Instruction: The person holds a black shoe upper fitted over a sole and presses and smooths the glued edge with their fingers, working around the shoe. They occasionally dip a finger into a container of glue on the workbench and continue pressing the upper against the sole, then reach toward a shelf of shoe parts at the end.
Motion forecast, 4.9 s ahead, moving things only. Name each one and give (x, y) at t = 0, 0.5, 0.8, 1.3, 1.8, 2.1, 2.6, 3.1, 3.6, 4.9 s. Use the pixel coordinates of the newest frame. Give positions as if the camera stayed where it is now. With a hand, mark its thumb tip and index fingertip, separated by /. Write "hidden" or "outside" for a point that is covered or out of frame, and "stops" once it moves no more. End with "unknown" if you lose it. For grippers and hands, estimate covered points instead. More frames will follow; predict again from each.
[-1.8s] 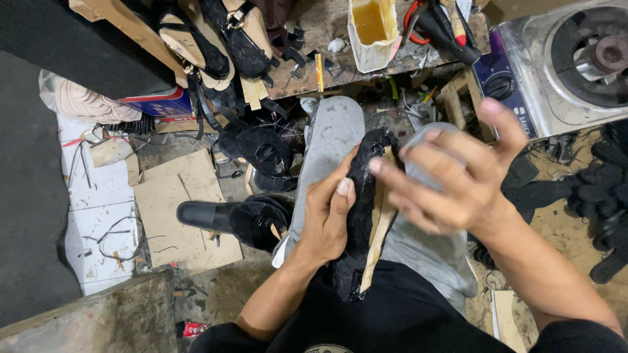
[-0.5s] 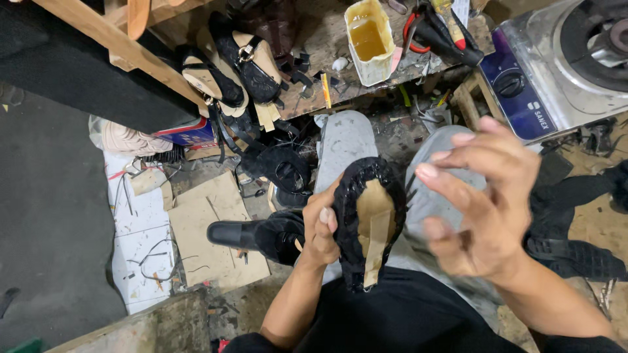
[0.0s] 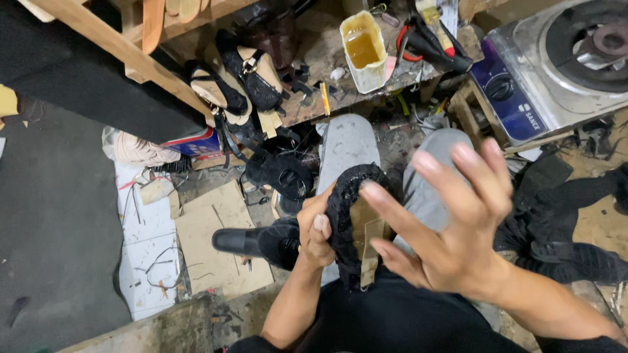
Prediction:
black shoe with tan underside: (358, 226) (360, 256) (364, 277) (344, 234) (340, 214) (312, 197) (319, 194) (332, 184) (342, 208) (346, 223)
left hand: (321, 219)/(348, 178) (308, 253)/(347, 215) (310, 271)/(352, 226) (275, 211)/(315, 178) (326, 227)/(311, 176) (281, 202)/(303, 180) (289, 179)/(289, 166) (307, 182)/(312, 152) (318, 204)/(321, 167) (319, 203)/(330, 170)
right hand: (377, 246)/(368, 199) (474, 301)/(446, 236) (422, 344)/(406, 287) outside/(569, 326) (510, 318)/(504, 210) (391, 82)/(390, 51) (344, 52)/(357, 29) (358, 138)/(329, 117) (370, 176)/(343, 135) (364, 228)/(342, 185)

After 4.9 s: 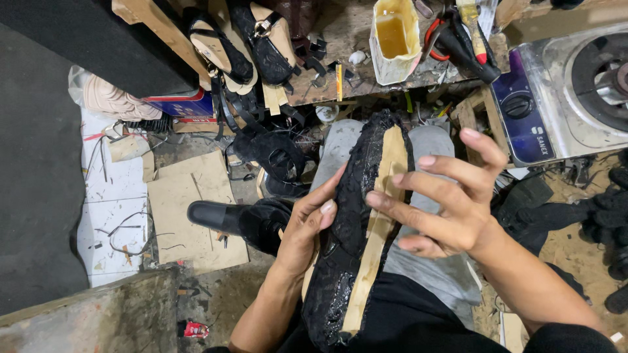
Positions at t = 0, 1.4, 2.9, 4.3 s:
black shoe with tan underside: (358, 230) (352, 230) (352, 193) (361, 211)
left hand: (333, 206)/(347, 168) (331, 212)/(343, 173) (322, 196)/(329, 160) (330, 209)/(342, 174)
right hand: (395, 251)/(369, 195) (399, 191)/(372, 165) (390, 184)/(358, 127) (395, 243)/(369, 191)

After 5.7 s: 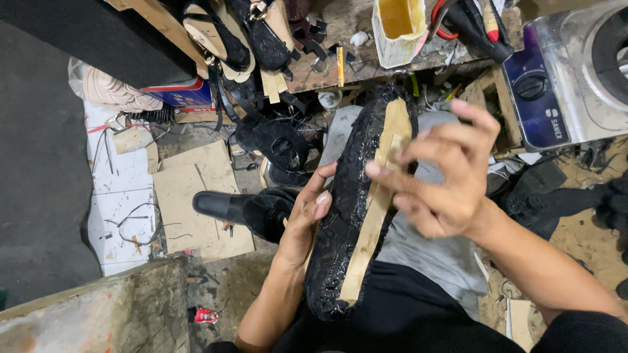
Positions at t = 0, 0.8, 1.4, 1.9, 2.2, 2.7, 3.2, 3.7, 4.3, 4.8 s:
black shoe with tan underside: (361, 203) (335, 171) (320, 159) (350, 162) (356, 180) (361, 189) (362, 188) (361, 183) stops
left hand: (327, 199)/(343, 165) (296, 179)/(320, 162) (285, 169)/(306, 137) (320, 182)/(329, 135) (326, 206)/(334, 146) (326, 217)/(336, 153) (328, 212)/(337, 151) (329, 206)/(336, 150) stops
right hand: (393, 214)/(369, 180) (389, 105)/(371, 99) (386, 19)/(409, 25) (403, 176)/(352, 138) (396, 203)/(371, 138) (394, 245)/(372, 183) (391, 256)/(366, 204) (391, 262)/(367, 215) (379, 257)/(363, 214) (385, 237)/(367, 207)

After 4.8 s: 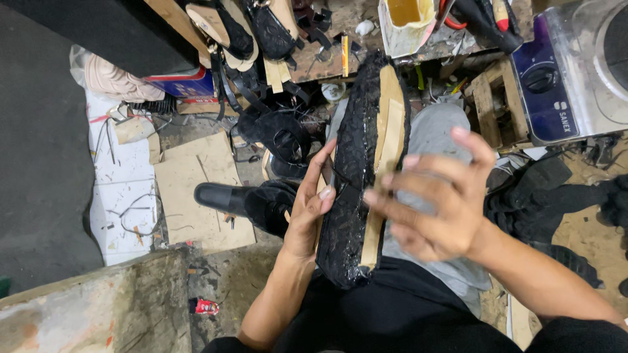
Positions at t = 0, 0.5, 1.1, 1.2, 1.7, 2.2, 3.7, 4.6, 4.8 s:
black shoe with tan underside: (363, 172) (362, 169) (350, 150) (345, 151) (321, 150) (325, 139) (360, 156) (357, 161) (359, 165)
left hand: (332, 192)/(338, 139) (333, 189)/(339, 139) (344, 195)/(307, 133) (330, 180)/(308, 133) (321, 181)/(288, 154) (324, 171)/(298, 147) (351, 195)/(339, 174) (356, 197)/(340, 162) (360, 203)/(343, 161)
right hand: (390, 225)/(371, 195) (383, 233)/(364, 200) (407, 115)/(431, 50) (399, 111)/(423, 41) (380, 11)/(401, 7) (403, 95)/(371, 105) (406, 238)/(370, 193) (395, 247)/(361, 203) (393, 246)/(360, 207)

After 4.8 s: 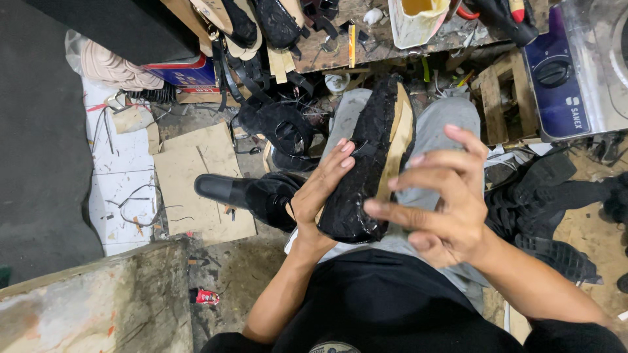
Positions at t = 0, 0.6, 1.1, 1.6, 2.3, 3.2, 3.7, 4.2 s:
black shoe with tan underside: (369, 162) (349, 158) (339, 133) (362, 147) (369, 181) (365, 188) (364, 189) (365, 196)
left hand: (368, 201)/(352, 157) (346, 186)/(327, 149) (344, 169)/(320, 127) (366, 180)/(348, 136) (374, 199)/(362, 150) (376, 220)/(368, 179) (332, 167)/(327, 130) (334, 164)/(338, 130)
right hand: (406, 248)/(370, 205) outside (429, 61)/(399, 82) (430, 203)/(371, 160) (441, 206)/(374, 168) (420, 227)/(375, 178) (395, 182)/(362, 128) (390, 179)/(360, 127)

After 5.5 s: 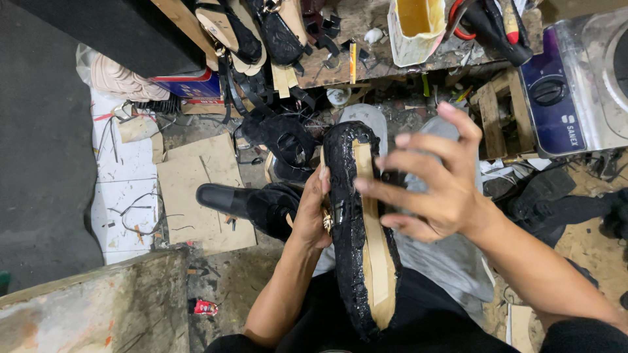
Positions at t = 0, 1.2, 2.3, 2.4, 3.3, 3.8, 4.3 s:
black shoe with tan underside: (361, 227) (337, 182) (331, 190) (326, 188) (333, 173) (335, 184) (414, 163)
left hand: (324, 172)/(345, 153) (300, 159)/(322, 134) (305, 156)/(331, 150) (294, 158)/(337, 156) (303, 148)/(341, 148) (304, 158)/(344, 156) (356, 190)/(346, 153)
right hand: (376, 230)/(359, 190) (410, 112)/(367, 104) (347, 211)/(338, 177) (362, 158)/(357, 132) (357, 217)/(329, 187) (354, 273)/(343, 232) (435, 131)/(428, 101)

